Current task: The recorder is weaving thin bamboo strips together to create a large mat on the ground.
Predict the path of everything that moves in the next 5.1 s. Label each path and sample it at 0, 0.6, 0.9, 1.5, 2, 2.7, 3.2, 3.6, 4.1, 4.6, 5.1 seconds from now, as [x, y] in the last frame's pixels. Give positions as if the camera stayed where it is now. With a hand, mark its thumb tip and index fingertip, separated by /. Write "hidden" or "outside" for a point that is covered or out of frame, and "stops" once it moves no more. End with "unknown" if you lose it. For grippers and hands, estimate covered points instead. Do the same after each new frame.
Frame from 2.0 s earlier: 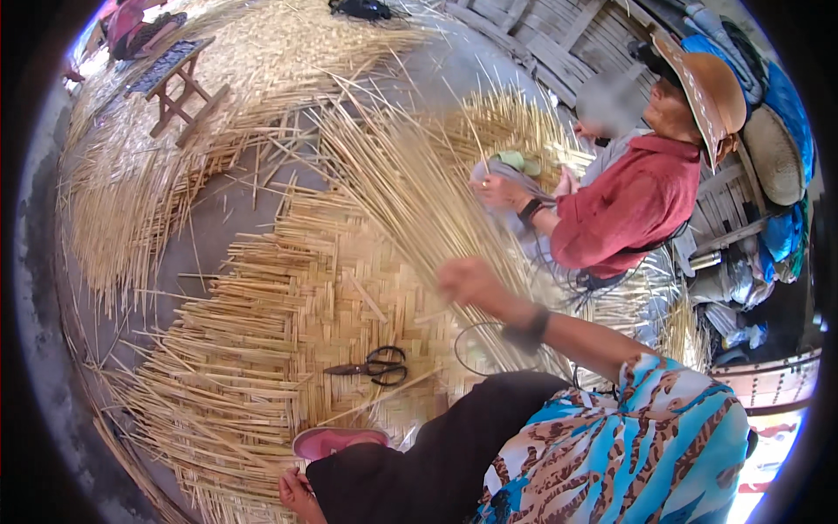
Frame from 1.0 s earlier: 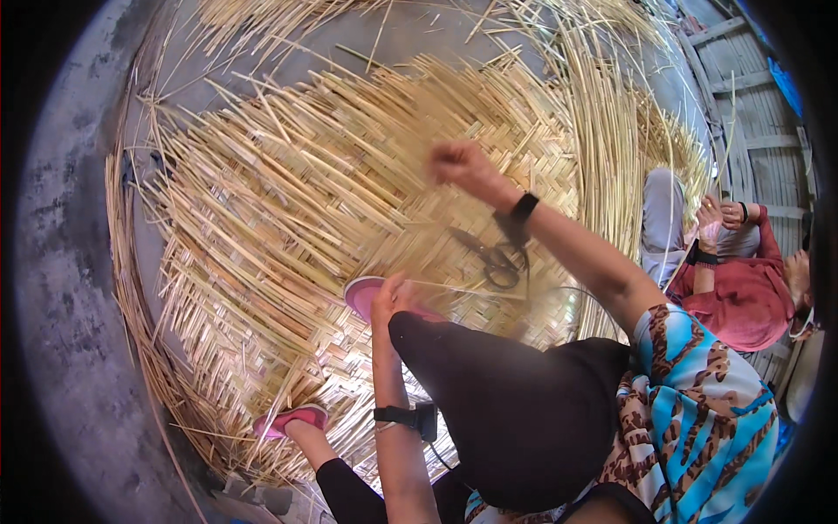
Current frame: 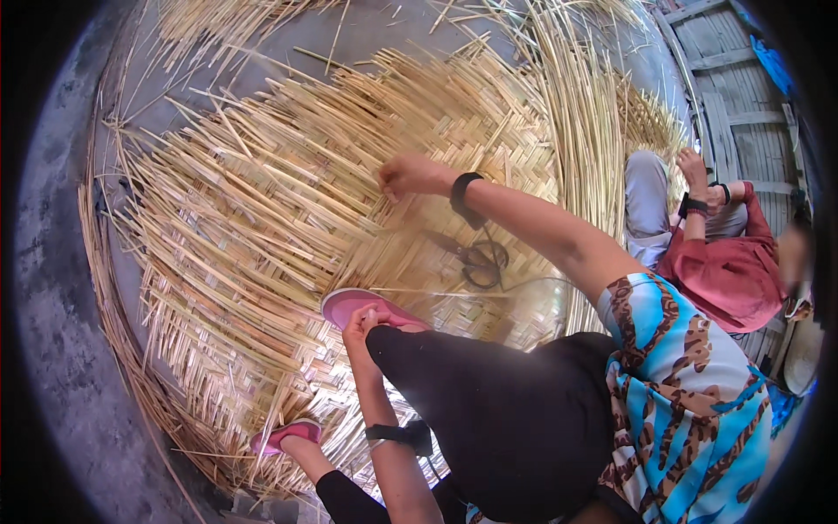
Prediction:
long thin bamboo strip: [393, 164] [390, 171] [351, 121] [311, 75] [281, 171] [312, 149] [304, 109] [354, 124] [367, 132] [317, 164] [333, 160]

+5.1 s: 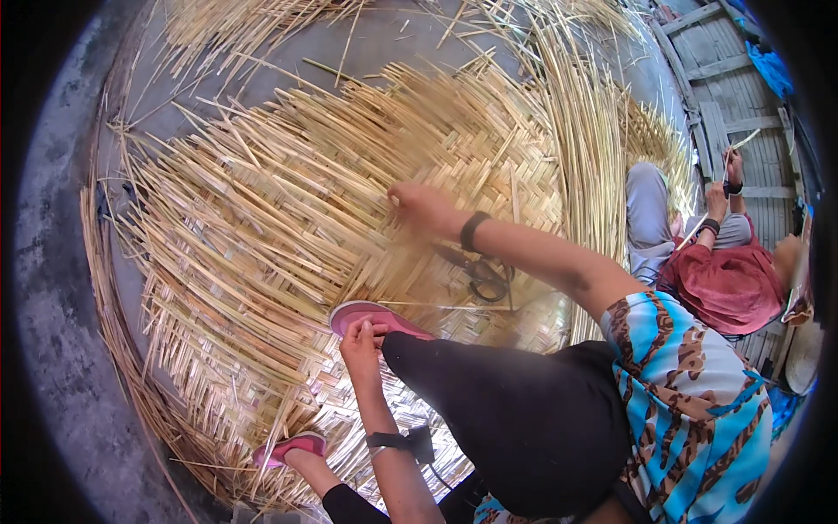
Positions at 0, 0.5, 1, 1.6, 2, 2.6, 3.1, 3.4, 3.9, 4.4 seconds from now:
small bunch of bamboo strips: hidden hidden [295, 405] [288, 429] [254, 446] [203, 417] [194, 400] [195, 405] [190, 404] [188, 402]
left hand: [365, 321]/[371, 317] [302, 397]/[305, 397] [287, 419]/[288, 413] [277, 439]/[278, 426] [258, 435]/[263, 418] [279, 394]/[273, 385] [273, 392]/[268, 381] [274, 401]/[268, 391] [307, 405]/[301, 398] [298, 415]/[294, 407]
right hand: [403, 208]/[396, 197] [453, 169]/[441, 145] [266, 365]/[254, 359] [300, 395]/[295, 394] [299, 401]/[295, 396] [288, 395]/[283, 383] stops

